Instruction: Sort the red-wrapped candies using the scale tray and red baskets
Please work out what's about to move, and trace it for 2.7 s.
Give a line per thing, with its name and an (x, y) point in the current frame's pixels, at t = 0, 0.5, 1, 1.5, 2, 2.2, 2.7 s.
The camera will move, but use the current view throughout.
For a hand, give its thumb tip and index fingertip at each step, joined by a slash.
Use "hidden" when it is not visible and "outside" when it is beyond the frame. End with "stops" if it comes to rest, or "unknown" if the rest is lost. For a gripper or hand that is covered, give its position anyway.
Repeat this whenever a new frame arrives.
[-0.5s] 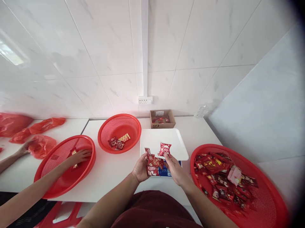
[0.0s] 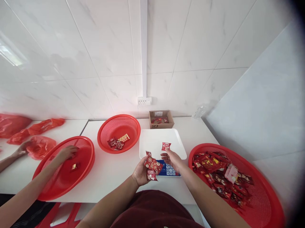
red and white square candy packet: (166, 146) (166, 140) stops
dark red candy with white lettering: hidden (158, 164) (166, 152) stops
small dark red wrapped candy: hidden hidden hidden hidden (162, 168) (168, 154) (163, 152)
bunch of red candy packets: (152, 167) (157, 179) (155, 179) (157, 185) (157, 185) (157, 185) (153, 168)
left hand: (149, 155)/(155, 160) (154, 163)/(162, 173) (151, 163)/(161, 171) (154, 178)/(162, 180) (156, 176)/(164, 176) (156, 177)/(164, 173) (156, 166)/(154, 158)
right hand: (165, 147)/(163, 150) (157, 164)/(156, 165) (167, 151)/(168, 150) (160, 174)/(155, 175) (166, 166)/(164, 168) (169, 154)/(169, 155) (159, 171)/(156, 166)

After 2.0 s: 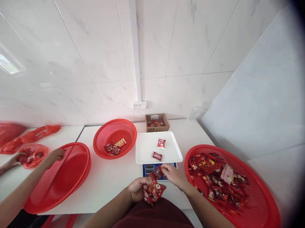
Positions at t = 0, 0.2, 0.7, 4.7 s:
small dark red wrapped candy: (158, 172) (163, 157) (158, 155) hidden
bunch of red candy packets: (153, 189) (153, 190) (149, 173) (151, 149)
left hand: (151, 181)/(160, 180) (151, 182)/(160, 177) (151, 170)/(150, 162) (166, 154)/(162, 143)
right hand: (162, 169)/(160, 172) (165, 157)/(165, 158) (154, 175)/(152, 171) (194, 184)/(191, 174)

